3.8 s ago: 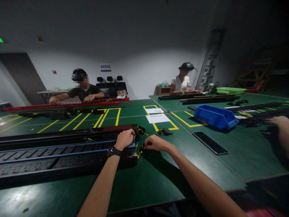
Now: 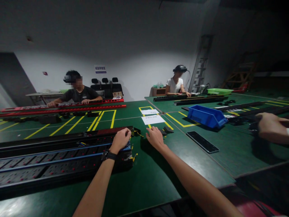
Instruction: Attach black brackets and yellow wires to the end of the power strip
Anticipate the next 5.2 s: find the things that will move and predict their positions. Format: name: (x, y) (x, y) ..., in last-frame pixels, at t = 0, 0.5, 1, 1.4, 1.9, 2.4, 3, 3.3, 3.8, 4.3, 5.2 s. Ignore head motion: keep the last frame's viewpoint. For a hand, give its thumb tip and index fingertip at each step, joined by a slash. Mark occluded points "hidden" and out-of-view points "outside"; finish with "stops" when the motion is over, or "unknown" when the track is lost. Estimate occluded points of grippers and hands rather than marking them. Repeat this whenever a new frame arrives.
black plastic bracket: (137, 131) (144, 132) (147, 128) stops
short yellow-green wire: hidden hidden hidden hidden hidden hidden (154, 132) (153, 135) (152, 140) stops
short yellow-green wire: (140, 135) (140, 135) (136, 134) (136, 133) (143, 132) (168, 125) hidden hidden hidden hidden (157, 132)
right hand: (147, 133)/(147, 130) (146, 130)/(146, 133) (139, 135)/(140, 138) (138, 136)/(138, 138) (145, 133)/(144, 136) (169, 125)/(168, 126) (155, 132)/(154, 135) unknown

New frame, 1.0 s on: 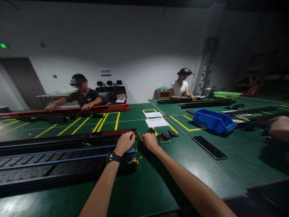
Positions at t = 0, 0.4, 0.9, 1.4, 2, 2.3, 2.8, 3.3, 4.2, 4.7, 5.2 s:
short yellow-green wire: hidden hidden hidden hidden (159, 135) (158, 138) (156, 143) stops
short yellow-green wire: (140, 137) (140, 136) (148, 134) (173, 128) hidden hidden hidden hidden (161, 135) stops
right hand: (143, 138)/(143, 141) (142, 138)/(142, 141) (149, 136)/(148, 138) (174, 128)/(172, 130) (159, 135)/(159, 138) unknown

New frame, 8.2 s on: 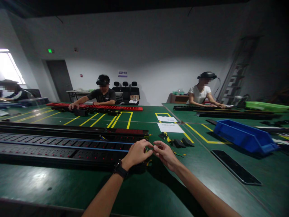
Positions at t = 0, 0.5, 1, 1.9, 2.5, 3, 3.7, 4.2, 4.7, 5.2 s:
short yellow-green wire: (153, 148) (153, 150) (150, 155) (150, 155) (148, 159) (148, 159) (149, 158) (151, 158) stops
left hand: (153, 151)/(153, 149) (150, 150)/(152, 150) (147, 154)/(151, 154) (148, 153)/(149, 154) (145, 156)/(146, 157) (144, 156)/(145, 158) (146, 158)/(149, 158) (149, 157)/(149, 156) (152, 160)/(147, 157) (149, 162)/(147, 161)
right hand: (153, 148)/(154, 144) (154, 143)/(154, 146) (158, 142)/(157, 147) (158, 141)/(155, 150) (151, 160)/(150, 159) stops

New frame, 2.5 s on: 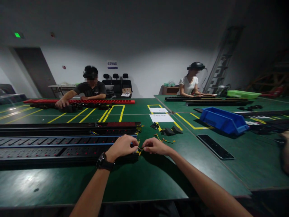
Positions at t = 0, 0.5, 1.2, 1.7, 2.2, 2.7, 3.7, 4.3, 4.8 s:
left hand: (137, 147)/(138, 148) (136, 147)/(137, 149) (139, 149)/(141, 148) (141, 148)/(142, 146) (144, 150)/(139, 148) (141, 152)/(139, 151) stops

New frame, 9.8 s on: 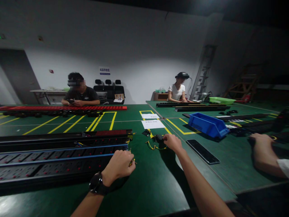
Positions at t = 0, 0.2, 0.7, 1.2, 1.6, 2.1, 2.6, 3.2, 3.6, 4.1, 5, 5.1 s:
black plastic bracket: (159, 139) (160, 140) (158, 139) (158, 140) (158, 140) (154, 140) (152, 137) (142, 155) (138, 163) (137, 164) (133, 161) (133, 162)
right hand: (166, 142)/(163, 140) (166, 141)/(162, 139) (158, 138)/(158, 138) (160, 138)/(158, 137) (161, 138)/(158, 136) (155, 139)/(154, 136) (155, 135)/(154, 133) (148, 157)/(147, 155) (145, 166)/(141, 163) (142, 167)/(139, 162) (135, 163)/(137, 160) (135, 163)/(137, 160)

